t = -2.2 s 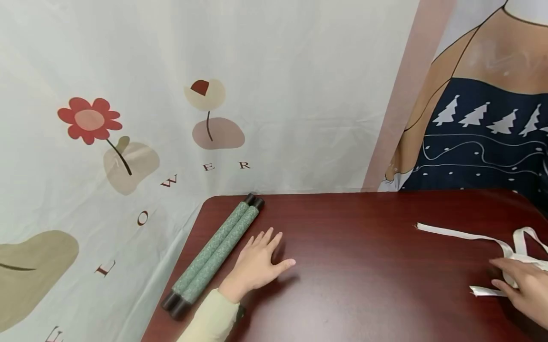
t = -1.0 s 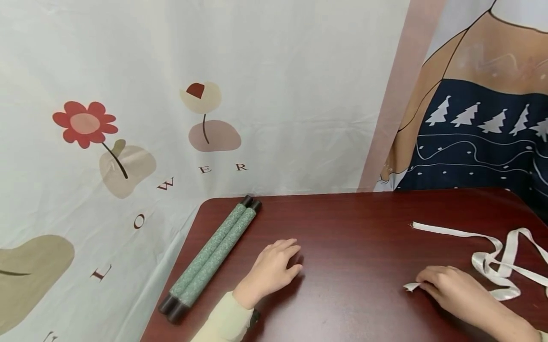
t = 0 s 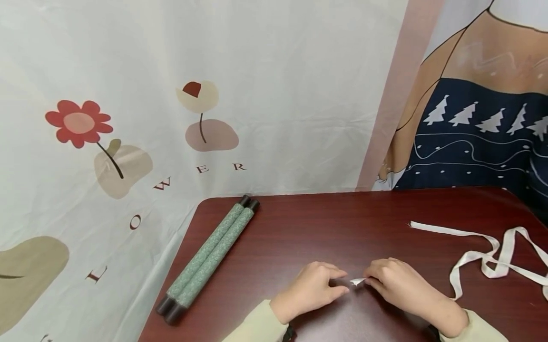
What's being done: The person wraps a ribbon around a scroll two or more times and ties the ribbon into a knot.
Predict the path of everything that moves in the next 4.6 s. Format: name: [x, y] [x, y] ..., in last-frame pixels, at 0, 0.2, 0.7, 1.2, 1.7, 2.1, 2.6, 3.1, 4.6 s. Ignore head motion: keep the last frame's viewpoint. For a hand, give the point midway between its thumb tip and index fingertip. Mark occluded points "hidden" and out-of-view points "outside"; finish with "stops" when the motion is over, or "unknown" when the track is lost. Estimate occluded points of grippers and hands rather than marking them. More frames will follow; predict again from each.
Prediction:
white satin ribbon: [494, 260] [493, 260] [494, 261] [495, 262] [489, 263] [485, 278] [487, 286] [495, 289] [443, 271]
left hand: [342, 282] [341, 283] [345, 286] [340, 283] [312, 275] [288, 272] [275, 273] [260, 280] [273, 284]
right hand: [359, 283] [357, 285] [355, 287] [353, 287] [371, 287] [383, 297] [401, 289] [417, 281] [451, 271]

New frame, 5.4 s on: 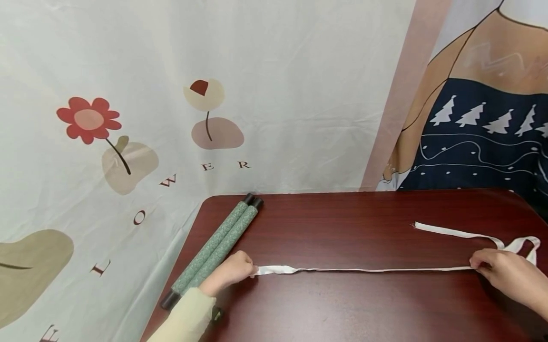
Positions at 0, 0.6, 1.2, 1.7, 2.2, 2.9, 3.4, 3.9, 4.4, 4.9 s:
green rolled scroll with black ends: [217, 249] [217, 249] [217, 249] [217, 249] [217, 249] [217, 251] [216, 252] [219, 249] [230, 246] [257, 248]
left hand: [245, 276] [236, 270] [231, 268] [219, 265] [221, 239] [223, 232] [221, 238] [219, 233] [229, 226] [251, 219]
right hand: [470, 270] [485, 262] [493, 280] [491, 284] stops

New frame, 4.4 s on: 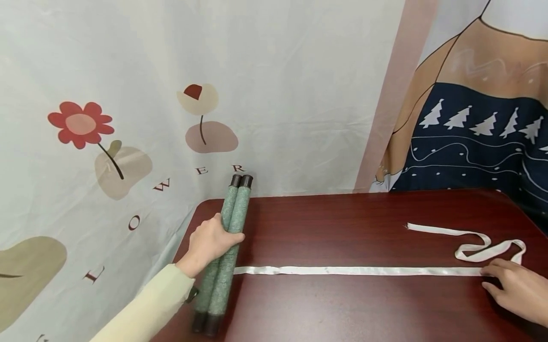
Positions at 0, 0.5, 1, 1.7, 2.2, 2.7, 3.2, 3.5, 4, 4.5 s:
green rolled scroll with black ends: [225, 249] [253, 250] [285, 249] [326, 256] [341, 266] [349, 271] stops
left hand: [224, 229] [246, 222] [275, 220] [314, 226] [330, 239] [337, 242] [341, 241] [341, 245] [323, 253] [319, 269]

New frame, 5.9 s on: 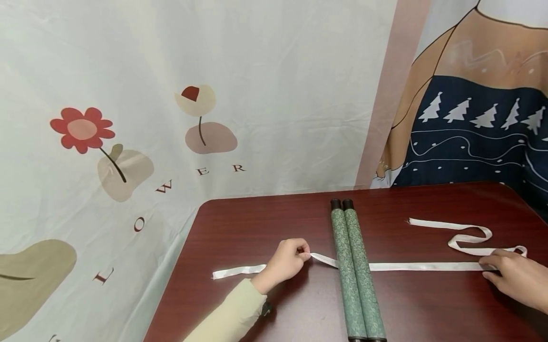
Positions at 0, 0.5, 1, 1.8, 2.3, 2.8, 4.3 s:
white satin ribbon: [420, 267] [402, 266] [386, 266] [375, 266] stops
left hand: [302, 257] [280, 246] [259, 242] unknown
right hand: [479, 271] [479, 269] [479, 269] [481, 268] [483, 266] [483, 266] [412, 266]

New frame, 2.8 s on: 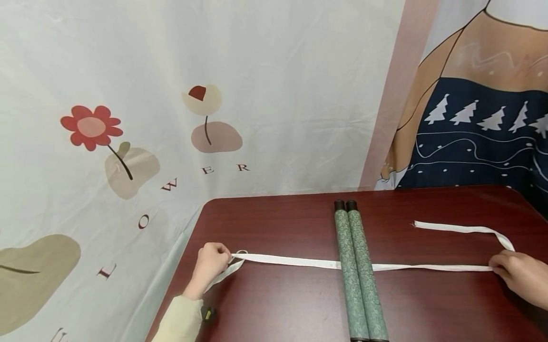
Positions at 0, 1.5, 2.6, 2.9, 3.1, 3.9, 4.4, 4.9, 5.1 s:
white satin ribbon: [375, 267] [376, 267] [376, 266] [376, 266] [377, 266] [376, 248] [363, 244] [356, 239] [357, 242]
left hand: [221, 256] [307, 263] [306, 248] [312, 243] [318, 242] [339, 238] [354, 245] [361, 251] [363, 253]
right hand: [489, 270] [416, 268] [420, 247] [416, 239] [409, 236] [370, 234] [358, 234] [346, 229] [347, 229]

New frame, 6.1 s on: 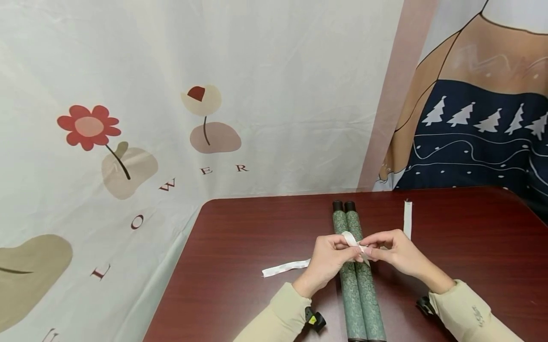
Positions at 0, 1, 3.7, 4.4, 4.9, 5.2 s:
left hand: [354, 251] [348, 246] [350, 243] stops
right hand: [358, 248] [394, 253] [408, 245] [352, 250] [353, 247] [355, 246]

